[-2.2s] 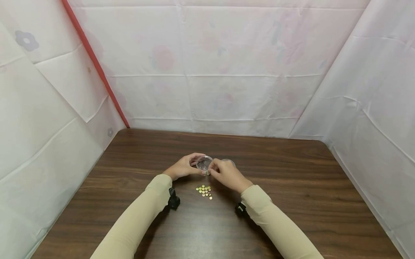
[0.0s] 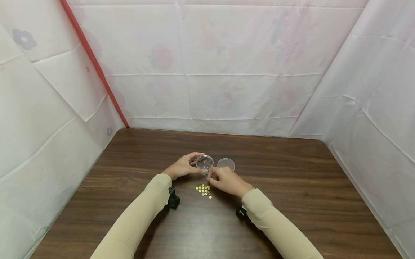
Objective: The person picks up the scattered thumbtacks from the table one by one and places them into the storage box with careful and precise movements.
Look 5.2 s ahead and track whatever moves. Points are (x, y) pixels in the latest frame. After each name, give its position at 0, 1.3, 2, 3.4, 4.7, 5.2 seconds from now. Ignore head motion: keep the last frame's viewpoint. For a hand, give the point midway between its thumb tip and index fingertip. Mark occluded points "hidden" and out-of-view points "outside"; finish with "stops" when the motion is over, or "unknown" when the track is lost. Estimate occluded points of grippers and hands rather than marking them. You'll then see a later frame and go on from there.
gold thumbtack: (209, 186) (208, 186) (208, 186) (206, 165) hidden hidden
right hand: (203, 180) (202, 186) (203, 185) (201, 167) (203, 168) (201, 179)

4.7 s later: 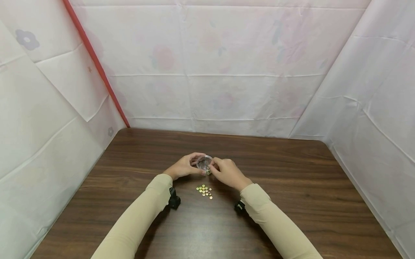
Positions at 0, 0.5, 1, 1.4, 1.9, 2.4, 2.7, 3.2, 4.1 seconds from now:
gold thumbtack: (210, 189) (210, 189) (210, 189) (210, 189) (210, 188) (210, 185) (210, 180) (211, 168) (211, 162)
right hand: (204, 168) (201, 179) (204, 189) (205, 190) (205, 190) (205, 184) (205, 181) (205, 168) (205, 162)

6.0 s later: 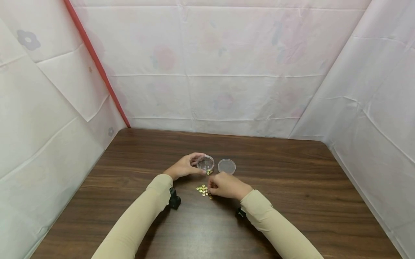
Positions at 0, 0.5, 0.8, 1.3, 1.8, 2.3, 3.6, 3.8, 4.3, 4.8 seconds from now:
gold thumbtack: (209, 191) (209, 190) (209, 190) (210, 188) (211, 172) (210, 162) hidden hidden hidden hidden
right hand: (204, 192) (204, 191) (204, 190) (204, 188) (204, 173) (204, 164) (205, 182) (204, 190) stops

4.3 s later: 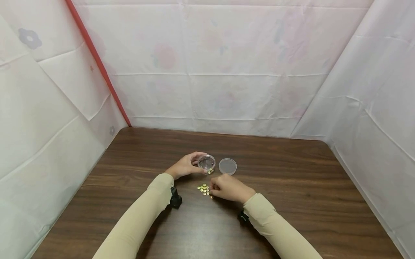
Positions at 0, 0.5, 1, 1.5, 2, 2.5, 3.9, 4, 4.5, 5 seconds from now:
gold thumbtack: (211, 193) (211, 192) (211, 190) (211, 179) (212, 163) (210, 160) hidden hidden hidden hidden
right hand: (205, 193) (206, 191) (206, 190) (206, 179) (207, 164) (204, 161) (205, 191) (205, 193) (206, 197) (207, 196)

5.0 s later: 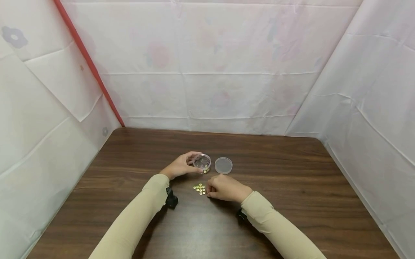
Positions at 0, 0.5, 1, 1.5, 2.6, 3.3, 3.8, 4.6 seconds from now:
gold thumbtack: (207, 196) (208, 194) (207, 190) (208, 174) (206, 161) (205, 160) (206, 164) hidden
right hand: (203, 196) (203, 194) (202, 190) (202, 175) (200, 161) (200, 161) (201, 165) (200, 178)

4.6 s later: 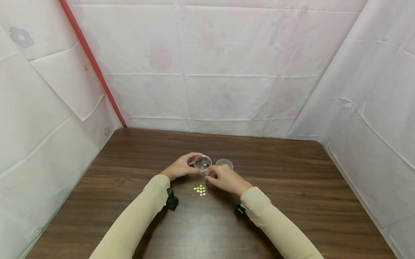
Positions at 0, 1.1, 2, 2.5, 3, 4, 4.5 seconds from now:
gold thumbtack: (204, 188) (204, 188) (204, 187) (205, 179) (209, 167) (206, 163) (206, 163)
right hand: (201, 179) (198, 188) (200, 187) (200, 179) (203, 167) (200, 164) (200, 163)

